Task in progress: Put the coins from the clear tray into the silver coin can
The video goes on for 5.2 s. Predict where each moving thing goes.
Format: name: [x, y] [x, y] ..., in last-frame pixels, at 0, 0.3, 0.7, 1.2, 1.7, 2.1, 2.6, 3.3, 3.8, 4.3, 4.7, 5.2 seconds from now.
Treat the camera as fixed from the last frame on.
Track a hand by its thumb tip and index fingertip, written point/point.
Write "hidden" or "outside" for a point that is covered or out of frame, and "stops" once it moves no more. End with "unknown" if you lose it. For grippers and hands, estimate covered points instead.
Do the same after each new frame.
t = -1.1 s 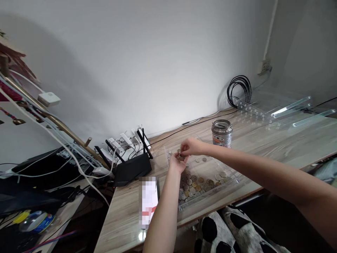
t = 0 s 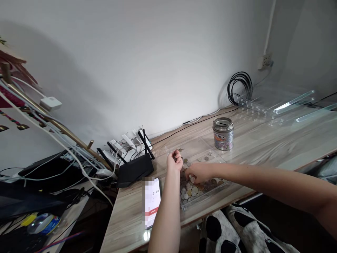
handful of coins: [176, 157] [177, 157] [178, 156] [178, 156] [179, 156] [179, 156] [181, 157] [185, 159] stops
left hand: [176, 153]/[175, 151] [177, 152]/[177, 152] [179, 152]/[179, 151] [179, 151]/[179, 151] [180, 151]/[180, 151] [179, 151]/[180, 151] [181, 153]/[181, 151] [186, 149]/[189, 154] [189, 149]/[192, 151] [189, 153]/[189, 151] [190, 150]/[189, 152] [189, 154]/[190, 150]
right hand: [197, 183]/[189, 180] [197, 185]/[194, 179] [200, 192]/[194, 188] [196, 197]/[195, 189] [198, 200]/[194, 198] [195, 200]/[187, 199] [182, 154]/[183, 156] [222, 121]/[222, 122] [190, 149]/[189, 152] [224, 121]/[222, 121] [197, 137]/[196, 138] [223, 121]/[221, 120]

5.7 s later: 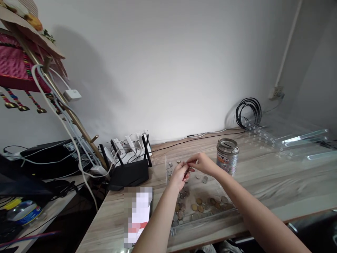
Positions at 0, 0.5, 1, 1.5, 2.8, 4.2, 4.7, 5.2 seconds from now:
left hand: [191, 165]/[191, 166] [188, 172]/[190, 166] [190, 163]/[191, 168] [189, 168]/[193, 169] [191, 169]/[191, 167] [189, 167]/[190, 167] [186, 165]/[189, 165] [189, 172]/[193, 166]
right hand: [191, 163]/[188, 165] [231, 142]/[229, 141] [200, 153]/[198, 154] [227, 141]/[226, 141] [228, 140]/[226, 137] [229, 142]/[229, 143] [199, 156]/[198, 155] [203, 154]/[202, 154]

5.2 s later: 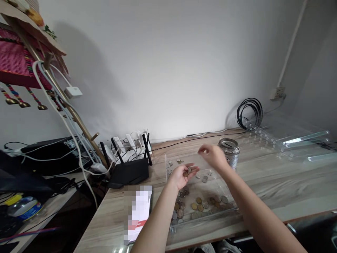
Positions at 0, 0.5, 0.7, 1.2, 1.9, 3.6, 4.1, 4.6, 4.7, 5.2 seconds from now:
left hand: [189, 171]/[194, 165] [184, 161]/[191, 162] [181, 159]/[189, 162] [183, 161]/[191, 162] [175, 156]/[188, 157] [170, 159]/[173, 158] [175, 159]/[178, 158] [170, 190]/[175, 181] [156, 221]/[160, 209] outside/[147, 240]
right hand: [204, 153]/[203, 153] [228, 140]/[226, 139] [198, 158]/[195, 157] [218, 143]/[217, 143] [186, 175]/[184, 175] [173, 188]/[173, 183] unknown

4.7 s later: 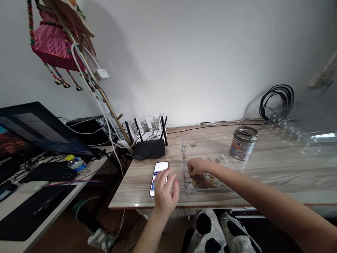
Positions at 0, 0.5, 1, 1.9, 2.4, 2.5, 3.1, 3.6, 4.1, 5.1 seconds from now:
handful of coins: hidden hidden hidden hidden [196, 164] [195, 168] [198, 168] [206, 171] [206, 171] [203, 172]
left hand: [175, 183]/[178, 175] [164, 206]/[167, 195] [157, 199]/[161, 191] [160, 189]/[161, 177] [186, 169]/[193, 164] [193, 162]/[201, 161] [198, 163]/[199, 160] [212, 162]/[211, 166] [209, 165]/[209, 164] [207, 163]/[209, 162]
right hand: [192, 178]/[191, 174] [197, 188]/[194, 184] [211, 187]/[204, 188] [209, 188]/[206, 189] [197, 166]/[196, 165] [196, 165]/[194, 165] [239, 131]/[237, 130] [215, 153]/[212, 154] [249, 129]/[245, 129] [233, 137]/[229, 136]

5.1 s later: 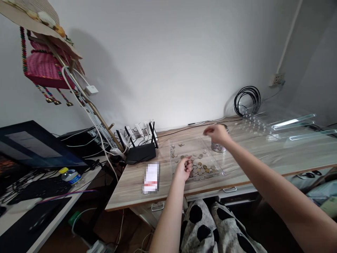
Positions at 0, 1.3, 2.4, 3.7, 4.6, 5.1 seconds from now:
left hand: [190, 157]/[191, 157] [189, 163]/[188, 156] [175, 157]/[177, 156] [179, 156]/[185, 156] [176, 155]/[184, 152] [178, 155]/[183, 153]
right hand: [207, 133]/[205, 133] [224, 126]/[222, 126] [173, 148]/[168, 144] [185, 165]/[183, 166] [193, 155]/[191, 154] [220, 125]/[220, 126]

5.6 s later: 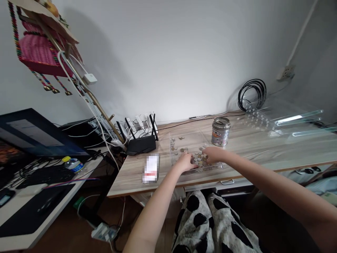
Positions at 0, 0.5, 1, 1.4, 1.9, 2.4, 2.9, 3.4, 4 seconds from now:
left hand: [195, 162]/[192, 159] [194, 171]/[195, 167] [193, 170]/[195, 169] [192, 169]/[195, 170] [196, 155]/[195, 152] [189, 149]/[190, 151] [195, 149]/[197, 154] [193, 146]/[194, 153] [191, 148]/[193, 152]

